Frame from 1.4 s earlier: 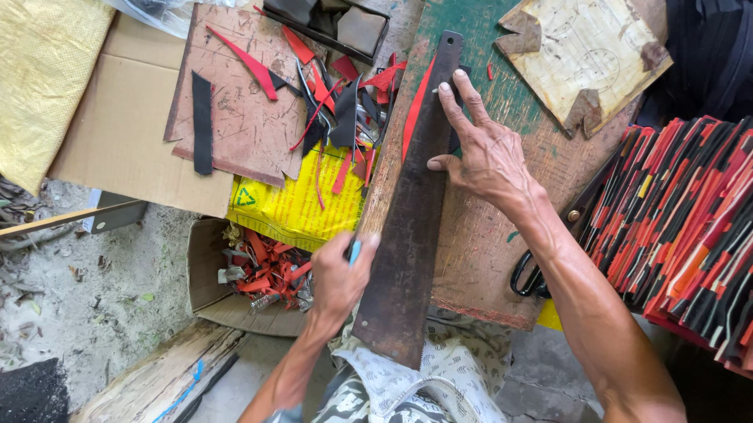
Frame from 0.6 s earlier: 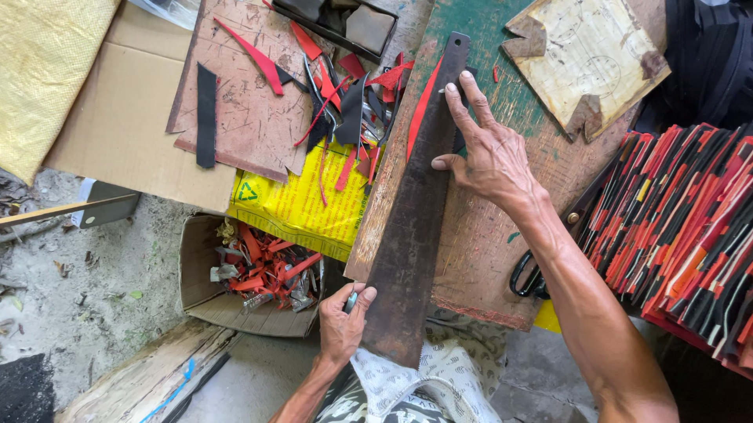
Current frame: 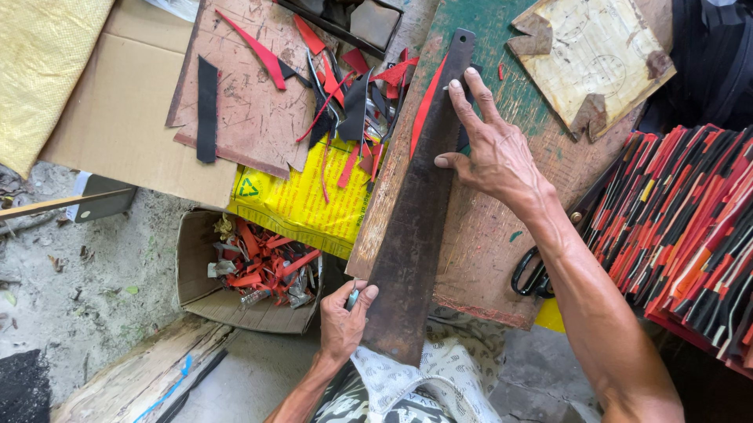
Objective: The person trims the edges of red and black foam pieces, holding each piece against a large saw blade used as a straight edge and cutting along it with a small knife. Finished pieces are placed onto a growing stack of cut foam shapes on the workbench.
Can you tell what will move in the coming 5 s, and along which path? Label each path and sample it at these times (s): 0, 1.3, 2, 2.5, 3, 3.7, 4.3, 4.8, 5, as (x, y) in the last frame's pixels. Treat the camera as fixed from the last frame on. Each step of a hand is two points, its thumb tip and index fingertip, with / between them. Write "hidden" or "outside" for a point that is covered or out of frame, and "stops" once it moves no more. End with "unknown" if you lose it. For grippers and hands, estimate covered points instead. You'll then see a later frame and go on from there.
large rusty saw blade: (418, 215) (525, 196) (551, 177) (545, 175) (537, 177) (513, 190) (494, 216) (487, 230) (485, 231)
small knife with light blue handle: (353, 296) (537, 50) (582, 14) (577, 15) (575, 23) (503, 148) (415, 49) outside outside
narrow red and black foam piece: (427, 106) (555, 42) hidden hidden hidden (523, 70) (512, 82) (503, 95) (498, 96)
left hand: (376, 289)/(374, 290) (544, 61)/(543, 48) (591, 8)/(583, 26) (582, 11)/(581, 28) (583, 15)/(574, 38) (503, 151)/(502, 145) (415, 63)/(411, 47) (351, 19)/(357, 15) (346, 5)/(348, 11)
right hand: (437, 166)/(455, 83) (539, 134)/(591, 15) (558, 129)/(601, 15) (552, 129)/(592, 15) (548, 132)/(587, 19) (517, 144)/(557, 35) (504, 159)/(544, 51) (498, 166)/(538, 58) (492, 166)/(534, 58)

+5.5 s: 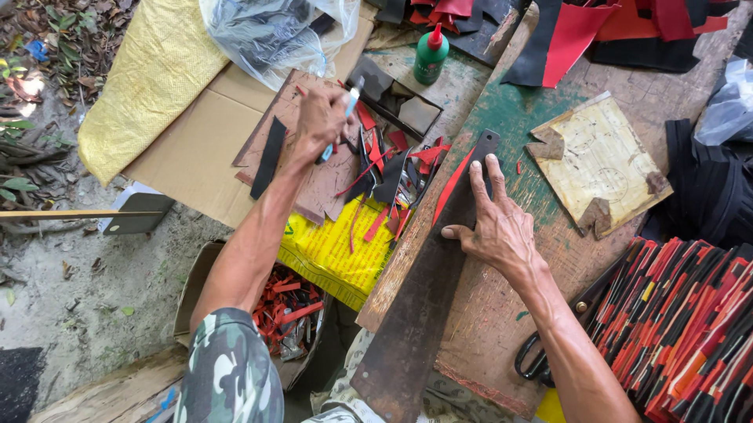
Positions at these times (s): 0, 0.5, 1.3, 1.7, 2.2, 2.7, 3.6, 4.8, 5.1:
large rusty saw blade: (431, 287) (431, 286) (436, 284) (437, 285) (440, 285) (452, 282) (459, 275) (447, 277) (442, 280)
small knife with light blue handle: (352, 100) (359, 97) (365, 90) (369, 97) (355, 79) (486, 162) (492, 164) (440, 246) (431, 254)
narrow red and black foam piece: (452, 184) (453, 183) (460, 185) (461, 185) (465, 185) hidden hidden (467, 190) (461, 193)
left hand: (351, 96)/(357, 115) (357, 96)/(361, 112) (359, 99)/(355, 112) (360, 96)/(356, 103) (358, 88)/(366, 106) (486, 164)/(489, 165) (494, 162)/(490, 180) (439, 250)/(438, 250) (430, 259)/(432, 254)
right hand: (444, 235)/(479, 164) (443, 233)/(479, 161) (452, 235)/(487, 162) (452, 236)/(488, 162) (456, 237)/(492, 163) (468, 238)/(500, 164) (473, 236)/(504, 163) (459, 238)/(492, 166) (455, 241)/(487, 170)

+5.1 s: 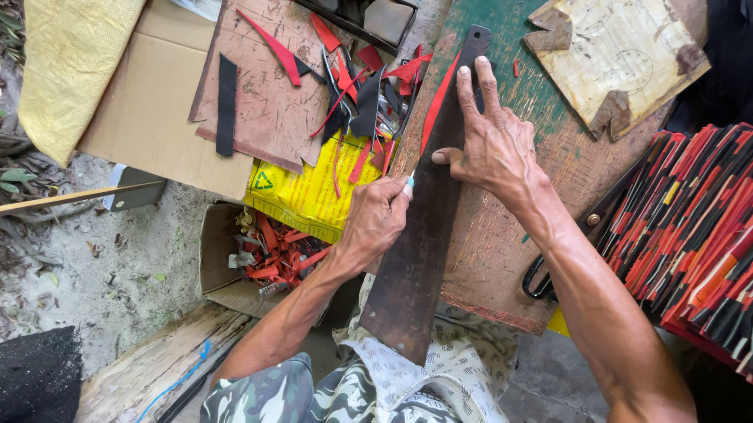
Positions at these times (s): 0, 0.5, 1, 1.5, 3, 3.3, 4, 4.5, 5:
small knife with light blue handle: (409, 183) (456, 71) (462, 69) (457, 68) (447, 85) (453, 71) (455, 71) (443, 108) (415, 189)
narrow red and black foam piece: (439, 103) hidden hidden hidden hidden hidden hidden (453, 80) (441, 111)
left hand: (408, 189)/(411, 184) (458, 72)/(464, 78) (463, 70)/(473, 73) (462, 65)/(456, 92) (447, 88)/(452, 98) (455, 71)/(459, 85) (457, 68)/(449, 88) (443, 109)/(435, 122) (414, 196)/(414, 195)

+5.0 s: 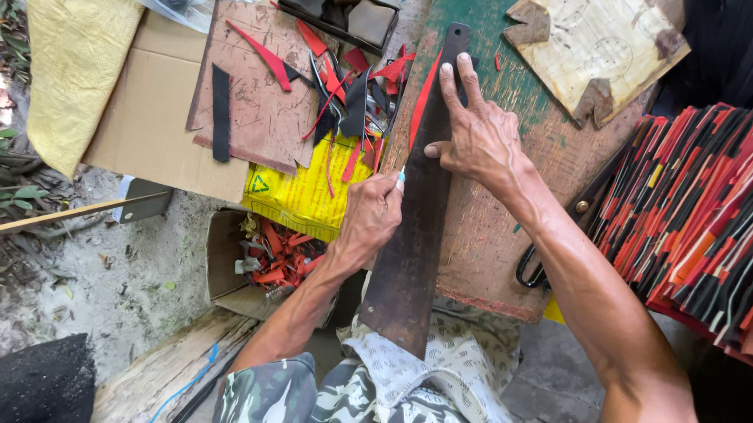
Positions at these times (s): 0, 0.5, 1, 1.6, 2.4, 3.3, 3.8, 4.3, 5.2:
large rusty saw blade: (421, 208) (419, 228) (421, 223) (420, 214) (422, 211) (412, 218) (416, 224) (416, 219) (407, 260)
small knife with light blue handle: (401, 177) (414, 106) (398, 97) (437, 78) (438, 77) (425, 85) (414, 120) (414, 83) (328, 183)
thin red foam offcut strip: hidden hidden hidden hidden hidden hidden (421, 90) (419, 96) (368, 126)
left hand: (400, 184)/(400, 183) (430, 113)/(412, 112) (421, 92)/(402, 85) (437, 76)/(443, 74) (440, 73)/(440, 98) (425, 84)/(417, 100) (411, 111)/(406, 133) (420, 86)/(408, 96) (340, 182)/(336, 193)
right hand: (429, 160)/(447, 69) (431, 172)/(452, 80) (433, 168)/(454, 75) (434, 159)/(456, 65) (436, 157)/(457, 65) (428, 159)/(446, 70) (430, 162)/(449, 74) (432, 160)/(450, 71) (426, 188)/(444, 110)

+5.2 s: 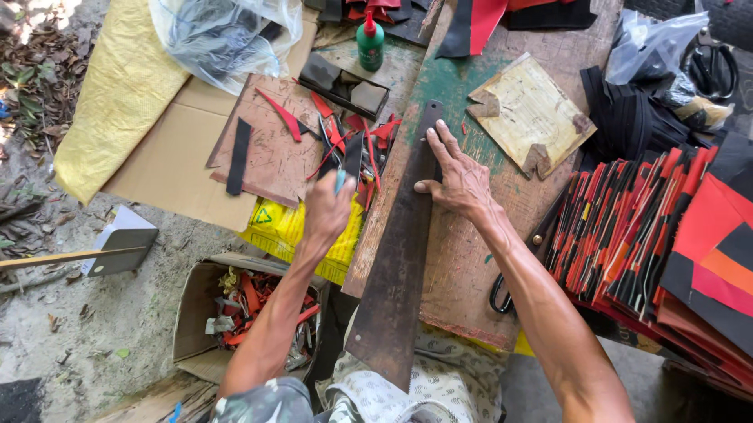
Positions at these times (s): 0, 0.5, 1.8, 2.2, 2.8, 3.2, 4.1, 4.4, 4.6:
large rusty saw blade: (401, 253) (389, 294) (359, 231) (372, 207) (380, 192) (377, 196) (351, 205) stops
small knife with light blue handle: (340, 180) (336, 353) (285, 273) (302, 226) (296, 227) (295, 228) (276, 233) stops
narrow red and black foam piece: hidden hidden (451, 63) outside hidden hidden hidden hidden hidden
wide red and black foam piece with curved black edge: (473, 24) (473, 24) hidden hidden (454, 0) (467, 0) (499, 116) stops
left hand: (351, 179)/(346, 190) (362, 360)/(348, 363) (305, 272)/(308, 275) (325, 227)/(324, 233) (319, 228)/(317, 234) (316, 228)/(316, 235) (296, 235)/(297, 236) stops
right hand: (418, 190)/(432, 130) (412, 215)/(430, 179) (455, 74)/(458, 56) outside outside (476, 4)/outside (502, 128)/(517, 117) (494, 128)/(510, 116) (494, 126)/(510, 116)

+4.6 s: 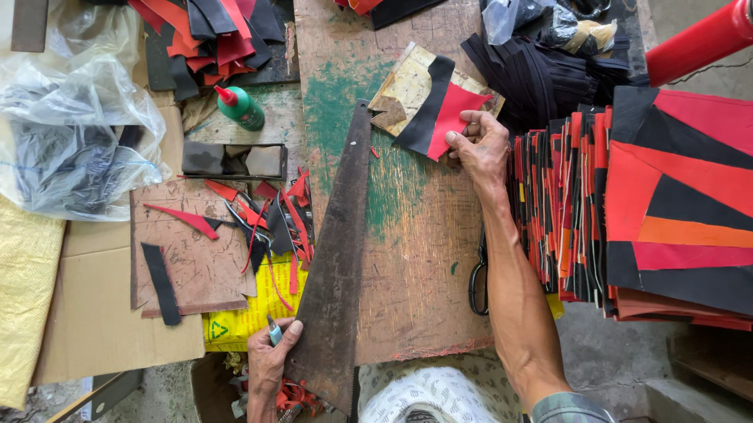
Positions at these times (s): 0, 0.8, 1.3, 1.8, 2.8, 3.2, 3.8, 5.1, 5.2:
large rusty saw blade: (335, 266) (324, 270) (324, 281) (356, 286) (379, 298) (373, 288) (376, 291) (373, 283) (373, 283)
small knife with light blue handle: (274, 331) (259, 346) (282, 380) (316, 374) (353, 388) (345, 386) stops
wide red and black foam piece with curved black edge: (440, 113) (434, 119) (376, 195) (379, 194) (336, 183) (333, 175) stops
left hand: (296, 326)/(298, 322) (284, 340)/(285, 331) (305, 369)/(307, 361) (339, 360)/(345, 361) (368, 372)/(374, 384) (359, 367)/(363, 395) (361, 368)/(367, 392) (360, 364)/(360, 397) (359, 364)/(357, 399)
right hand: (449, 132)/(459, 115) (449, 136)/(457, 113) (399, 210)/(396, 185) (396, 205)/(391, 180) (366, 199)/(357, 179) (359, 199)/(352, 170) (365, 195)/(359, 171) stops

